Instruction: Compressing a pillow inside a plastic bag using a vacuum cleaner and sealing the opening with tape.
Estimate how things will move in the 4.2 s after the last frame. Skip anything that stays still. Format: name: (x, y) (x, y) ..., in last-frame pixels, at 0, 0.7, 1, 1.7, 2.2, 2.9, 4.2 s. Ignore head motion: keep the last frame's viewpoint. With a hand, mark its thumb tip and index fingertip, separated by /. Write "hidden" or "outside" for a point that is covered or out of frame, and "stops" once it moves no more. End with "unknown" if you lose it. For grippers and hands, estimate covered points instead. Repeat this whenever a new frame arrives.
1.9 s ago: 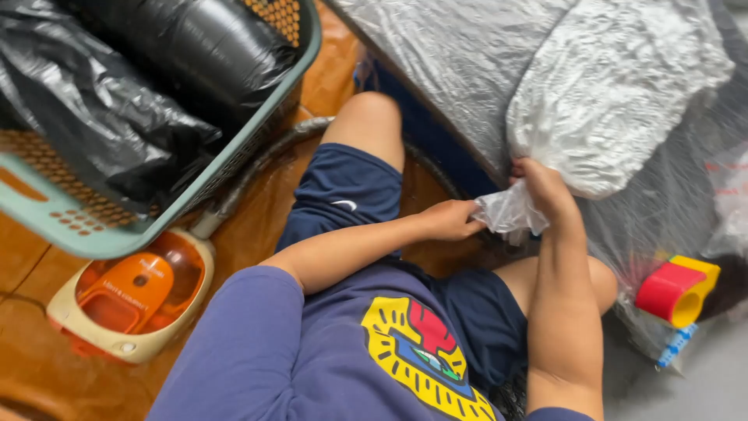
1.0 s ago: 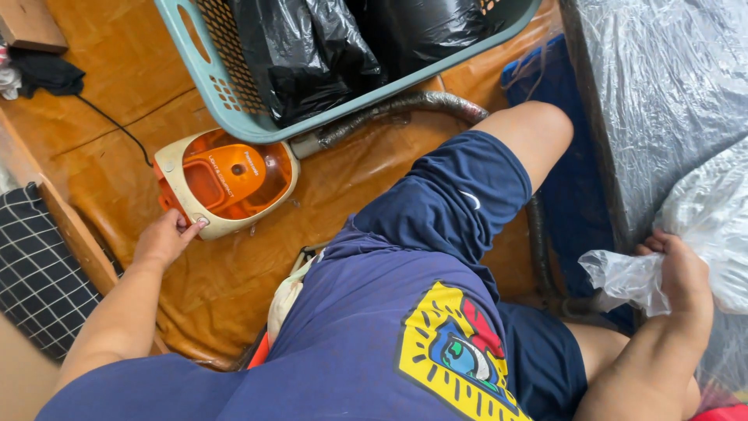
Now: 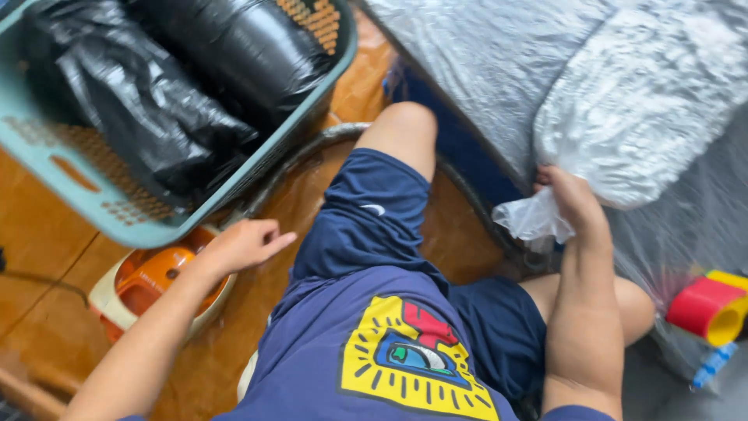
white pillow in clear plastic bag: (637, 103) (670, 110) (694, 100) (661, 98) (649, 107) (747, 136) (639, 145)
left hand: (293, 239)/(271, 247) (653, 83)/(592, 88) (706, 66)/(665, 32) (631, 211)/(676, 187) (614, 116)/(610, 76) outside (535, 209)/(537, 203)
right hand: (527, 166)/(529, 176) (555, 190)/(546, 195) (566, 181)/(563, 209) (546, 187)/(537, 198) (554, 205)/(540, 216) (567, 198)/(579, 219) (536, 203)/(528, 218)

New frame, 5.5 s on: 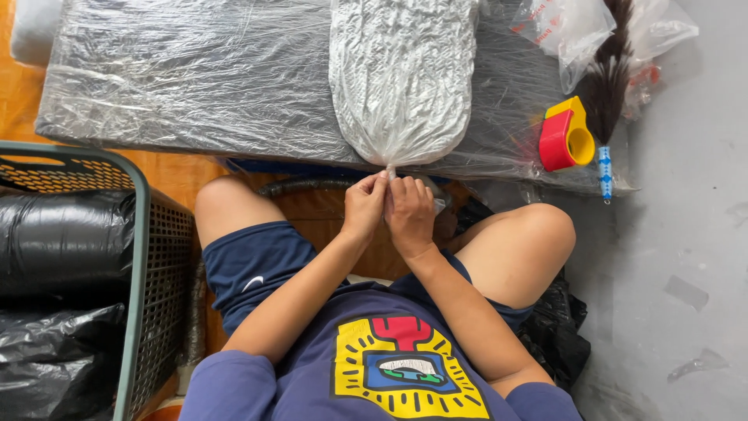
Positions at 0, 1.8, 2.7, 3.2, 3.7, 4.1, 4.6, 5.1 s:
white pillow in clear plastic bag: (402, 70) (421, 122) (428, 131) (425, 123) (391, 76) (391, 80) (391, 87) (389, 92)
left hand: (386, 173)/(391, 172) (388, 173)/(386, 173) (398, 173)/(391, 171) (391, 173)/(388, 172) (371, 175)/(372, 174) (374, 170)/(377, 171) stops
right hand: (388, 190)/(394, 194) outside outside (652, 404)/(654, 408) (572, 342)/(575, 347) (581, 343)/(582, 340) (607, 350)/(598, 348) (582, 277)/(585, 277)

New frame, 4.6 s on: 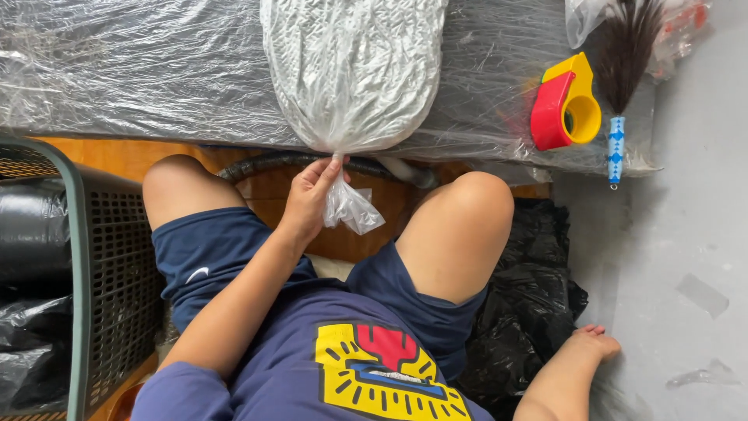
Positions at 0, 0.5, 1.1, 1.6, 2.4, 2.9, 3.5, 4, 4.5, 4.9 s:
red and yellow tape dispenser: (565, 106) (565, 106) (567, 98) (589, 104) (421, 175) (374, 185) (387, 182) (397, 181) (387, 182) (404, 182)
right hand: (613, 349)/(604, 344) (591, 273)/(595, 272) (542, 117)/(562, 120) (634, 111)/(611, 125) (446, 188)/(445, 182) (379, 193)/(387, 186) (399, 197)/(403, 189) (412, 194)/(413, 186) (399, 191)/(403, 187) (424, 190)/(423, 182)

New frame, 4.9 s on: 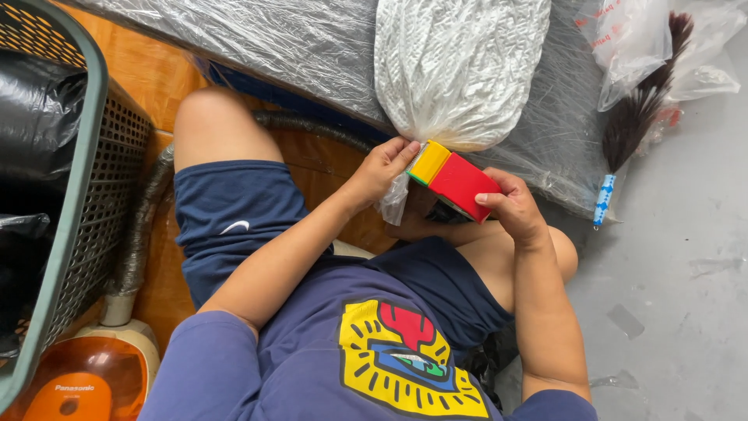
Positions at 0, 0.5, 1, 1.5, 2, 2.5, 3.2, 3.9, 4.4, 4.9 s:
white pillow in clear plastic bag: (459, 63) (460, 61) (459, 61) (457, 63) (453, 71) (450, 85) stops
red and yellow tape dispenser: (455, 181) (460, 181) (459, 180) (462, 185) (487, 209) (503, 227) (487, 229) (481, 229) (453, 215) (429, 196)
left hand: (418, 141)/(420, 157) (413, 141)/(419, 158) (426, 149)/(420, 161) (421, 150)/(416, 162) (418, 148)/(413, 165) (414, 147)/(408, 164) (413, 147)/(408, 164) (413, 149)/(405, 163) (412, 156)/(400, 165) (414, 160)/(396, 168)
right hand: (478, 194)/(476, 187) (487, 196)/(482, 191) (488, 196)/(481, 189) (488, 199)/(487, 193) (508, 223)/(508, 222) (516, 237)/(523, 243) (492, 236)/(499, 243) (485, 238)/(491, 244) (457, 217)/(464, 227) (432, 195)/(440, 209)

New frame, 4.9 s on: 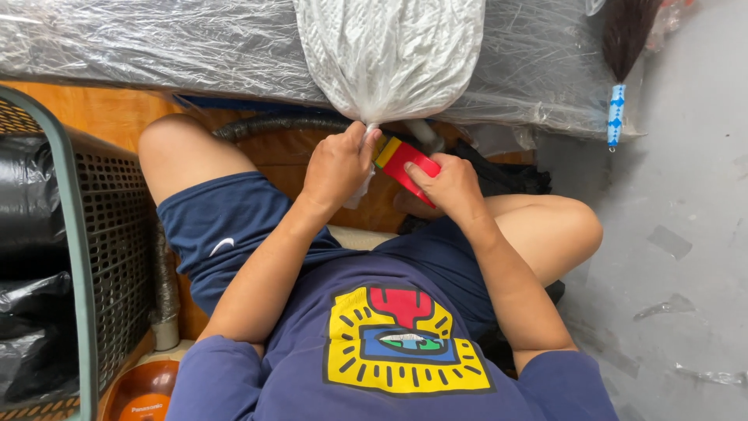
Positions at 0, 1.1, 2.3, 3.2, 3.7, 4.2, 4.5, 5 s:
white pillow in clear plastic bag: (389, 51) (378, 32) (384, 40) (387, 37) (382, 18) (384, 10) (383, 17) (391, 24)
red and yellow tape dispenser: (407, 167) (578, 65) (567, 46) stops
strip of clear tape: hidden (378, 154) (384, 144) (338, 138) (314, 135) (332, 127) (337, 139) (373, 145)
left hand: (376, 136)/(362, 148) (358, 131)/(342, 145) (357, 128)/(355, 141) (356, 127)/(357, 157) (354, 122)/(370, 152) (359, 135)/(362, 156) (359, 141)/(360, 158) (367, 145)/(364, 153)
right hand: (410, 166)/(424, 178) (569, 77)/(583, 90) (414, 138)/(402, 141) (348, 134)/(347, 128) (298, 134)/(286, 135) (374, 158)/(388, 160) (325, 150)/(353, 140) (392, 146)/(387, 153)

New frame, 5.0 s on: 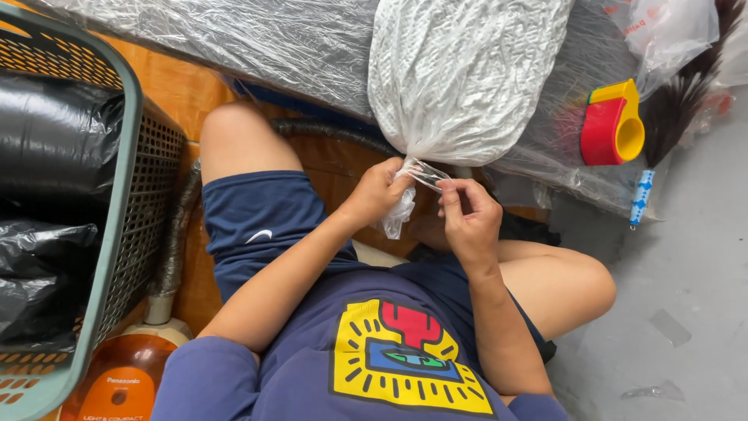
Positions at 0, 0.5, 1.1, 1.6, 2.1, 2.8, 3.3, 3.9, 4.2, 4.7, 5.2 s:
white pillow in clear plastic bag: (464, 70) (466, 78) (463, 85) (461, 84) (457, 89) (458, 88) (458, 87) (479, 47) stops
left hand: (413, 172)/(407, 179) (414, 173)/(416, 188) (409, 176)/(404, 188) (407, 177)/(402, 185) (407, 176)/(404, 185) (408, 176)/(408, 184) (410, 171)/(419, 180) (413, 172)/(419, 179) (407, 169)/(414, 176) (416, 169)/(423, 178) (416, 168)/(422, 179)
right hand: (447, 181)/(438, 186) (438, 185)/(428, 191) (442, 192)/(431, 189) (437, 183)/(439, 177) (442, 186)/(442, 180) (447, 187)/(445, 185) (443, 184)/(443, 183) (444, 185)/(448, 189) (472, 183)/(459, 181) (436, 188)/(439, 178) (437, 187)/(442, 176)

